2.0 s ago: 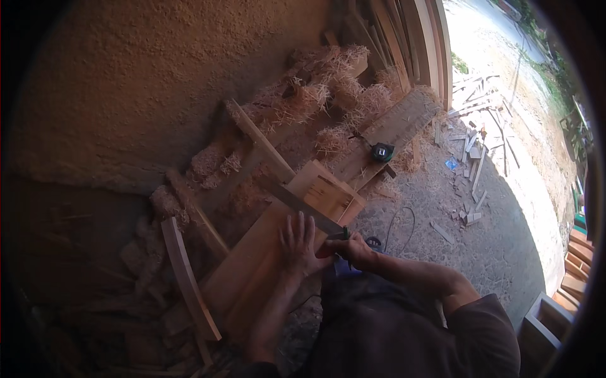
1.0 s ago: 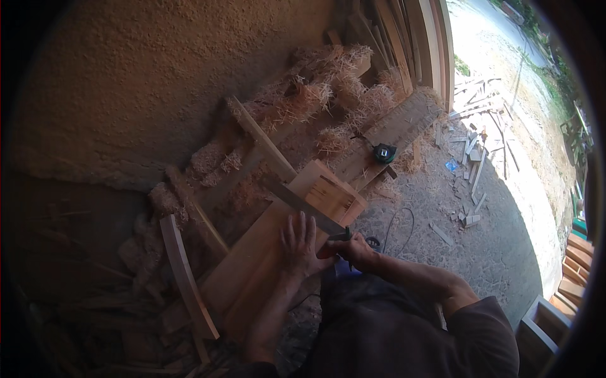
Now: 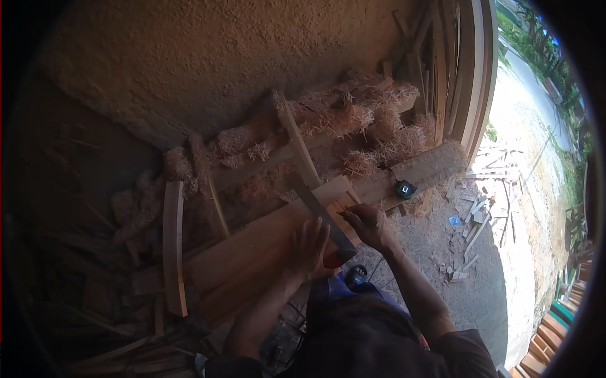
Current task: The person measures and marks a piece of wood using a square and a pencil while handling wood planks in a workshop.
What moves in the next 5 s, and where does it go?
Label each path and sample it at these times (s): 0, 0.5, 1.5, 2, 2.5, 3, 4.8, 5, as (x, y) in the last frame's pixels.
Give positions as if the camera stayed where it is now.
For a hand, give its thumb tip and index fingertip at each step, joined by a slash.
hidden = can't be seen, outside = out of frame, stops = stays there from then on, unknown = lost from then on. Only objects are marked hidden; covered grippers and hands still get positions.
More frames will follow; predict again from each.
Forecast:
try square with red handle: (327, 221) (327, 220) (396, 201) (412, 236) (377, 238) (331, 222) stops
green pencil: (350, 215) (336, 209) (400, 234) (435, 248) (386, 226) hidden (353, 220) (351, 217)
narrow curved wooden plank: (282, 261) (282, 261) (285, 263) (264, 242) (274, 243) (274, 249) (278, 252) (278, 252)
left hand: (335, 270)/(324, 224) (335, 271)/(326, 225) (312, 273)/(302, 239) (282, 233)/(268, 217) (296, 230)/(289, 210) (304, 219)/(295, 195) (316, 218)/(308, 201) (315, 217)/(308, 200)
right hand: (350, 214)/(348, 214) (336, 214)/(333, 208) (405, 235)/(404, 226) (424, 243)/(426, 237) (371, 230)/(374, 222) (338, 230)/(340, 220) (348, 220)/(348, 214) (345, 217)/(345, 212)

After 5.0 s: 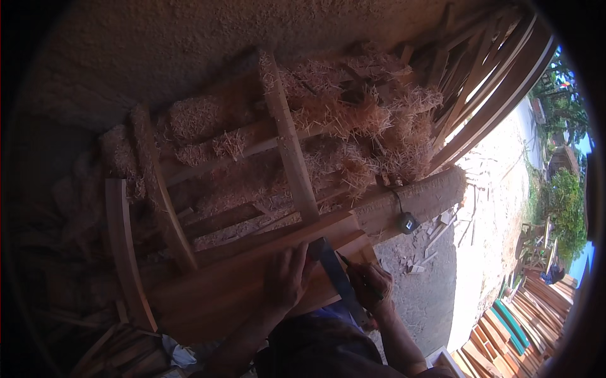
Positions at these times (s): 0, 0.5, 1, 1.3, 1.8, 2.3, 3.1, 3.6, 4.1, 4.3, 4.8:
try square with red handle: (335, 271) (336, 272) (334, 266) (374, 239) (385, 249) (307, 276) (245, 304) (390, 232) (392, 226) (430, 210) (376, 131)
green pencil: (360, 275) (354, 269) (368, 280) (361, 288) (350, 302) (337, 316) (307, 313) hidden hidden hidden hidden
narrow curved wooden plank: (265, 295) (265, 295) (265, 295) (255, 303) (191, 322) (124, 275) (124, 309) stops
wide wooden board with reddish streak: (248, 267) (248, 267) (248, 267) (248, 267) (248, 267) (248, 267) (248, 267) (264, 273) (262, 291) (258, 310) (230, 261)
left hand: (313, 263)/(305, 243) (313, 260)/(305, 242) (312, 258)/(301, 238) (289, 303)/(276, 275) (219, 312)/(186, 292) (142, 274)/(113, 254) (187, 307)/(197, 282) (179, 299)/(161, 296) (176, 323)/(169, 318) (155, 330)/(155, 326) (120, 281)/(120, 278)
right hand: (351, 271)/(353, 268) (352, 276)/(352, 271) (346, 301)/(358, 286) (375, 282)/(393, 266) (378, 293)/(390, 280) (318, 319)/(331, 304) (292, 325)/(297, 311) (376, 270)/(386, 263) (385, 277)/(390, 265) (403, 271)/(405, 258) (378, 206)/(378, 191)

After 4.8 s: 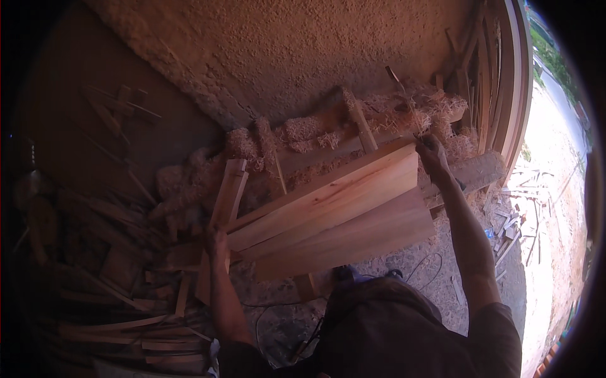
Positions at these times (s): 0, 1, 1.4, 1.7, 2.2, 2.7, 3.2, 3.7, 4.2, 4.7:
try square with red handle: (405, 102) (449, 196) (444, 184) (369, 218) (371, 230) (374, 243) (376, 257) (449, 232) (461, 223) (425, 197)
green pencil: hidden hidden hidden hidden hidden hidden hidden hidden (458, 264) (443, 235)
wide wooden board with reddish streak: (327, 197) (349, 244) (348, 230) (373, 212) (373, 212) (373, 212) (373, 212) (373, 212) (360, 216) (336, 225)
left hand: (219, 224)/(217, 227) (253, 296)/(257, 295) (256, 276)/(254, 277) (311, 247)/(297, 233) (299, 265)/(282, 253) (305, 267)/(291, 256) (361, 259)/(345, 247) (433, 269)/(445, 249) (387, 264)/(380, 233) (388, 265)/(379, 232)
right hand: (419, 145)/(420, 142) (448, 240)/(449, 234) (439, 225)/(443, 220) (400, 243)/(403, 234) (335, 235)/(333, 224) (338, 221)/(335, 225) (420, 256)/(421, 253) (431, 269)/(428, 261) (452, 251)/(446, 247) (427, 238)/(421, 222)

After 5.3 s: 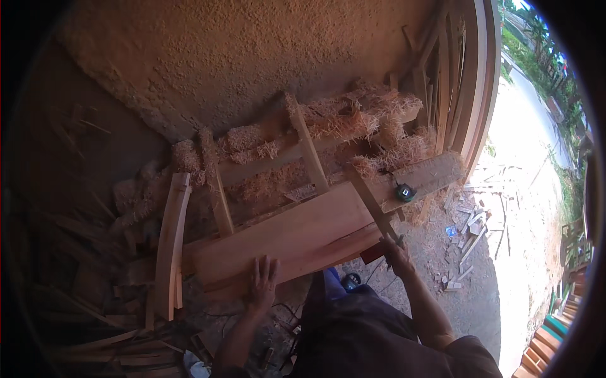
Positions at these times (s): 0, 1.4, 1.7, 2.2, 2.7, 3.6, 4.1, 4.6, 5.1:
try square with red handle: (378, 216) (436, 207) (382, 250) (340, 238) (326, 207) (333, 213) (336, 212) stops
green pencil: (397, 247) (422, 249) hidden hidden hidden (373, 224) (367, 212) stops
wide wooden board with reddish streak: (282, 241) (279, 229) (286, 240) (271, 231) (276, 235) stops
left hand: (270, 283)/(275, 263) (258, 221)/(250, 220) (268, 227)/(266, 228) (327, 244)/(330, 232) (301, 195)/(303, 187) (320, 201)/(312, 186) (318, 206)/(313, 189) stops
right hand: (386, 246)/(381, 238) (407, 234)/(434, 216) (375, 251)/(398, 231) (339, 234)/(359, 228) (338, 233)/(347, 225) (384, 212)/(366, 216) (362, 213)/(366, 203) stops

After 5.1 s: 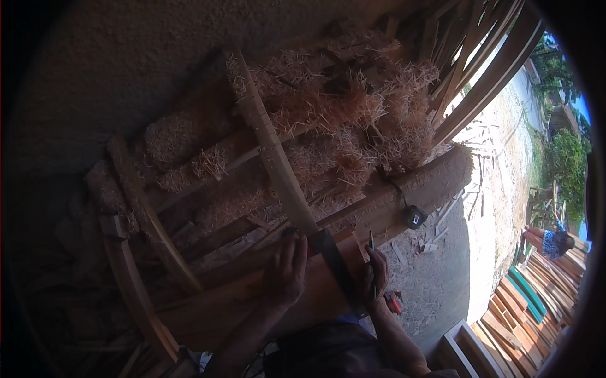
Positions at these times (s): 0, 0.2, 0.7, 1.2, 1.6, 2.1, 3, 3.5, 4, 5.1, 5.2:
try square with red handle: (336, 265) (336, 264) (336, 264) (335, 263) (336, 265) (337, 264) (341, 264) (337, 258) (338, 264) (300, 290) (293, 256)
green pencil: (372, 263) (371, 262) (372, 263) (371, 263) (371, 262) (383, 261) (383, 263) (351, 247) (370, 295) hidden hidden
left hand: (307, 260)/(301, 238) (307, 260)/(301, 238) (306, 261)/(302, 237) (307, 261)/(301, 237) (309, 259)/(302, 236) (314, 256)/(302, 232) (332, 263)/(294, 227) (329, 256)/(297, 221) (336, 265)/(296, 223) (313, 324)/(307, 317) (291, 317)/(288, 310)
right hand: (366, 266)/(370, 250) (366, 266)/(370, 250) (365, 266)/(369, 250) (364, 266)/(368, 250) (364, 264)/(366, 248) (355, 289)/(374, 258) (374, 265)/(366, 247) (352, 252)/(347, 241) (371, 301)/(369, 296) (306, 328)/(309, 318) (299, 297)/(298, 284)

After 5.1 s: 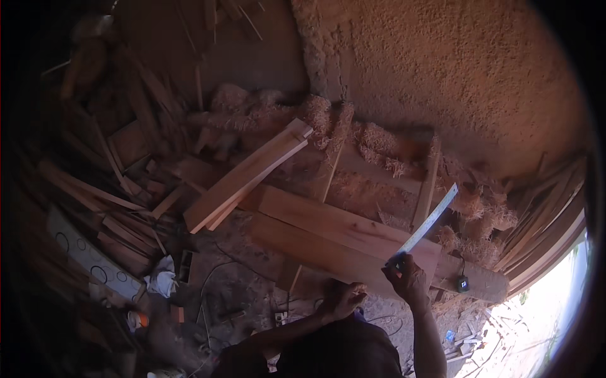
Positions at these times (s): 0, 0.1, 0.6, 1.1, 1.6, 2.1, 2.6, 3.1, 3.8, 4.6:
try square with red handle: (422, 230) (423, 221) (422, 234) (400, 282) (421, 287) (419, 263) (414, 259) (417, 257) stops
wide wooden board with reddish streak: (348, 232) (348, 232) (350, 242) (359, 241) (366, 254) (356, 249) (364, 250) (374, 251) stops
left hand: (367, 295)/(367, 288) (346, 287)/(345, 284) (343, 279)/(339, 275) (342, 234)/(325, 226) (358, 240)/(349, 225) (279, 290)/(259, 282) unknown
right hand: (388, 271)/(399, 262) (394, 256)/(404, 246) (401, 258)/(414, 250) (367, 308)/(382, 301) (377, 319)/(389, 311) (422, 288)/(414, 282) (417, 282)/(411, 279) stops

